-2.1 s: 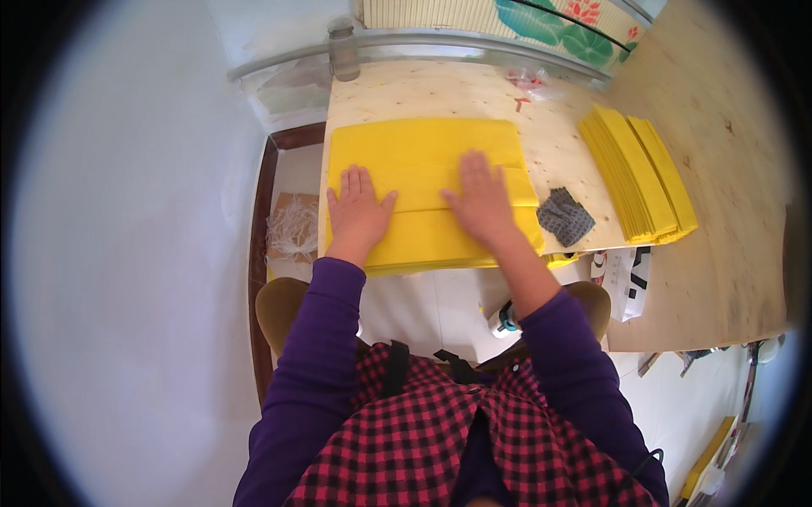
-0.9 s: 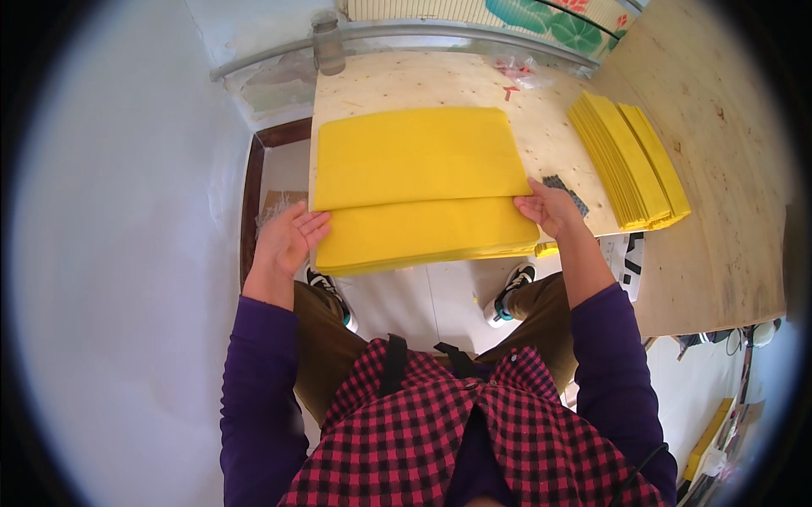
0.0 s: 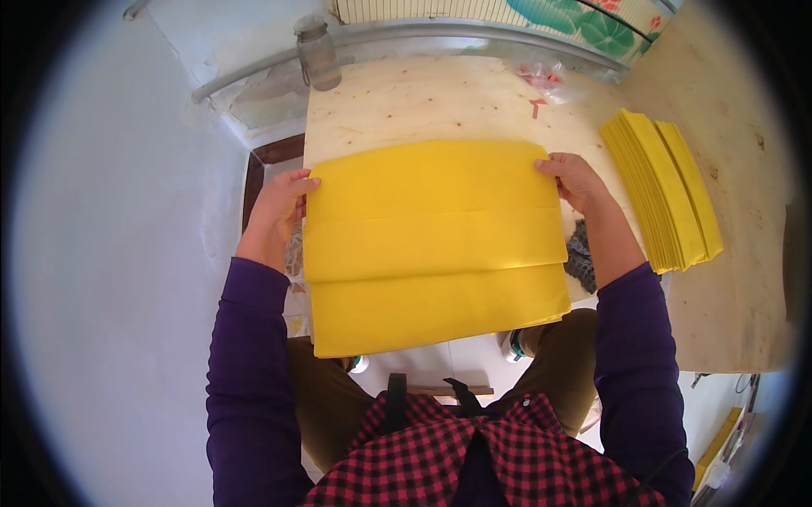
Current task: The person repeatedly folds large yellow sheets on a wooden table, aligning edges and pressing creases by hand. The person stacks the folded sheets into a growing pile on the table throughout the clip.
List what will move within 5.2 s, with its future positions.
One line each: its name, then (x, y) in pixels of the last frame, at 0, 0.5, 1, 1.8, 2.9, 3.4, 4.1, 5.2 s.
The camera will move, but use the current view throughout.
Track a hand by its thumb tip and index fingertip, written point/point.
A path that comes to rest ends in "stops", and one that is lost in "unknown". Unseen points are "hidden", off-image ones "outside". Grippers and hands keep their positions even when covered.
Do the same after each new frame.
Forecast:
yellow paper sheets with a pink stripe: (434, 209) (431, 213) (433, 228) (438, 228) (448, 243) (444, 242) (431, 247) hidden
left hand: (316, 179)/(320, 174) (316, 176)/(313, 163) (318, 202)/(309, 179) (314, 222)/(287, 173) (316, 245)/(321, 238) (315, 244)/(320, 236) (318, 245)/(323, 237) (335, 209)/(344, 188)
right hand: (535, 160)/(535, 167) (531, 159)/(526, 159) (533, 172)/(529, 174) (554, 192)/(552, 182) (570, 205)/(560, 195) (587, 185)/(557, 167) (584, 184)/(563, 155) unknown

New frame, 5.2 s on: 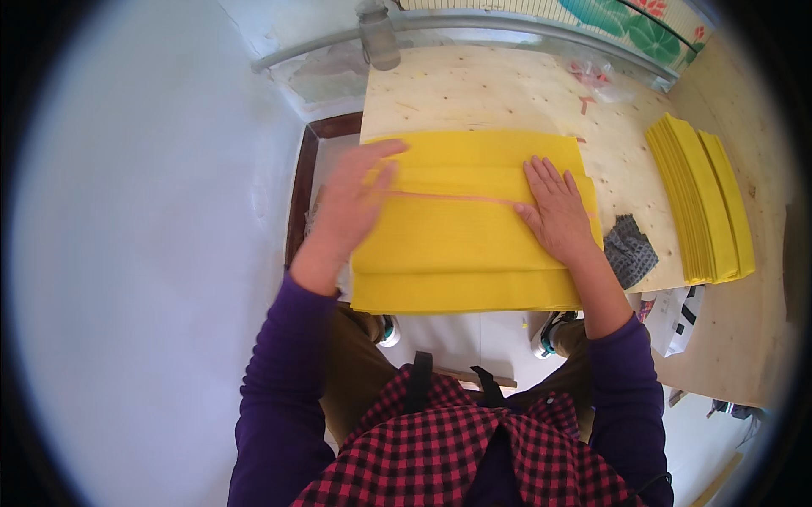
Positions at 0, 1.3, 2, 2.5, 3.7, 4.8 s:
yellow paper sheets with a pink stripe: hidden (482, 214) (479, 215) (473, 207) (484, 210) (512, 215)
left hand: (389, 169)/(399, 152) (481, 204)/(460, 166) (431, 191)/(386, 167) (562, 189)/(535, 152) unknown

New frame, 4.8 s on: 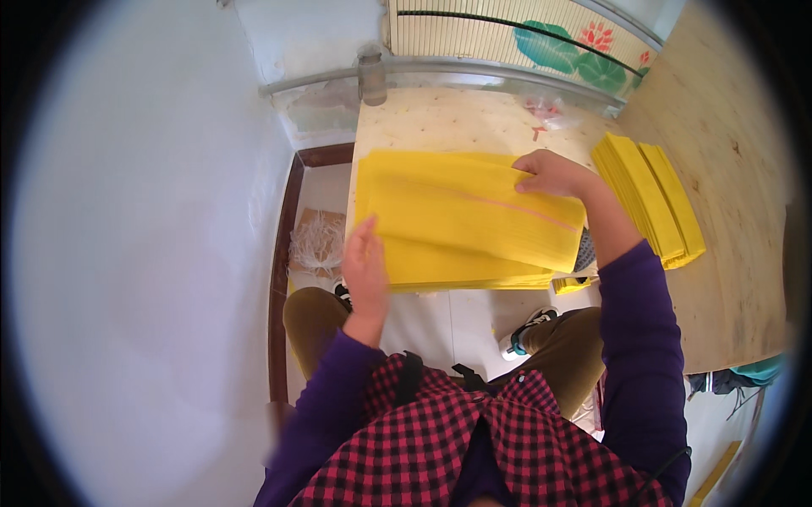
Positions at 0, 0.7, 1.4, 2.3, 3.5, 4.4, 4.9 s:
yellow paper sheets with a pink stripe: (476, 213) (559, 222) (478, 241) (468, 252) stops
left hand: (379, 239)/(374, 219) (499, 244)/(526, 247) (433, 206)/(427, 195) (437, 248)/(427, 229) (431, 251)/(394, 205) (430, 246)/(392, 204) (438, 249)/(411, 203)
right hand: (523, 191)/(518, 182) (617, 242)/(605, 226) (520, 245)/(513, 238) (525, 272)/(533, 237) (514, 331)/(527, 282) (510, 309)/(524, 272) (465, 264)/(475, 226)

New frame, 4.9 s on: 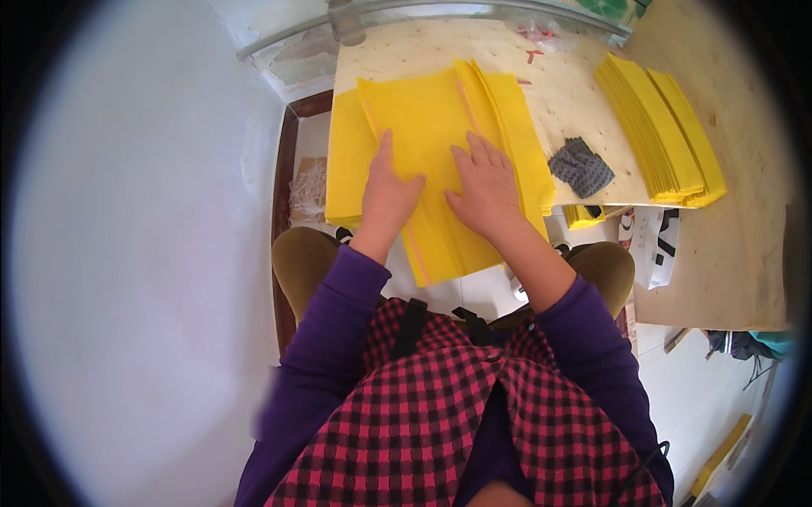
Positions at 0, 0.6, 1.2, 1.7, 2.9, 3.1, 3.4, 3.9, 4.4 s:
yellow paper sheets with a pink stripe: (452, 172) (454, 173) (478, 165) (473, 175) (497, 163) (490, 162) (488, 156) (481, 149) (484, 119)
left hand: (420, 176)/(387, 131) (429, 187)/(412, 153) (425, 186)/(410, 154) (405, 170)/(392, 132) (421, 138)/(407, 109) (393, 143)/(386, 114) (373, 121)/(356, 83) (383, 109)/(389, 69) (403, 91)/(409, 85)
right hand: (452, 190)/(459, 148) (479, 165)/(471, 129) (555, 132)/(549, 106) (504, 242)/(511, 188) (468, 249)/(466, 243) (469, 249)/(465, 241) (477, 250)/(474, 236) (483, 257)/(482, 242) (576, 221)/(574, 205)

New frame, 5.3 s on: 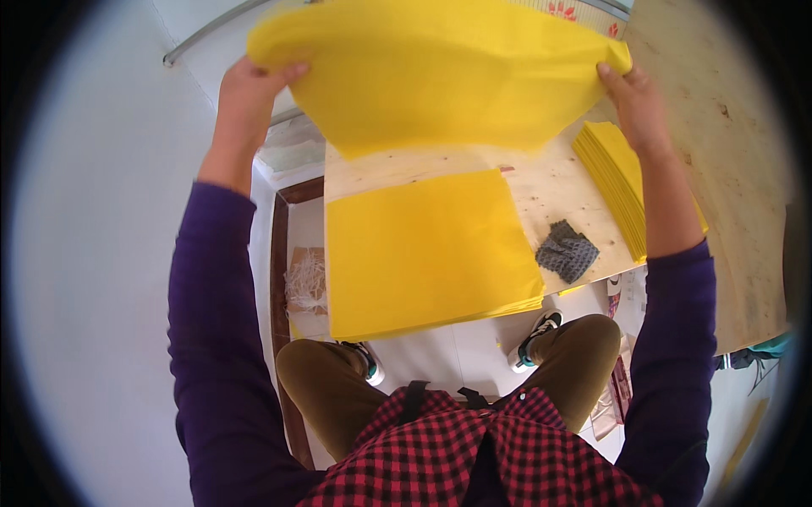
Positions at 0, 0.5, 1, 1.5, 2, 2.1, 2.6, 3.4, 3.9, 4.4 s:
yellow paper sheets with a pink stripe: (438, 74) (426, 249) (422, 256) (429, 260) (430, 255) (430, 257) (423, 233) (422, 231) (420, 229) (415, 227)
left hand: (301, 70)/(301, 57) (341, 303)/(344, 299) (342, 304)/(327, 269) (340, 312)/(339, 286) (343, 316)/(343, 293) (342, 317)/(343, 297) (331, 296)/(334, 287) (333, 285)/(331, 287) (336, 285)/(331, 289) (338, 281)/(330, 289)
right hand: (600, 67)/(592, 57) (526, 281)/(522, 273) (529, 278)/(538, 241) (526, 283)/(537, 242) (522, 286)/(529, 249) (524, 284)/(527, 254) (531, 259)/(528, 252) (524, 246)/(530, 234) (527, 244)/(534, 224) (367, 305)/(367, 260)

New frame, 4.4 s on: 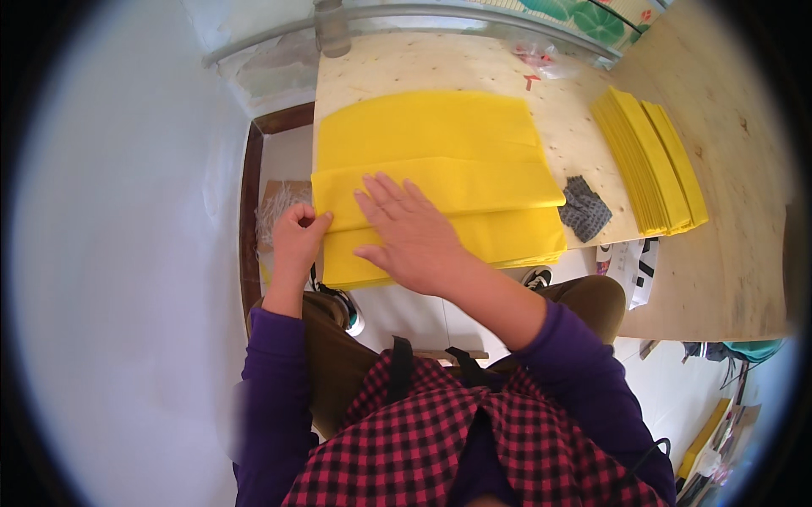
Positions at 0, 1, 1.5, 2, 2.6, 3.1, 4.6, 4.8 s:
yellow paper sheets with a pink stripe: (431, 155) (436, 154) (433, 159) (441, 155) (437, 153) (441, 156) (442, 172) (440, 174)
left hand: (328, 214)/(318, 225) (501, 221)/(489, 183) (408, 203)/(370, 168) unknown
right hand: (368, 244)/(372, 188) (488, 195)/(514, 161) unknown

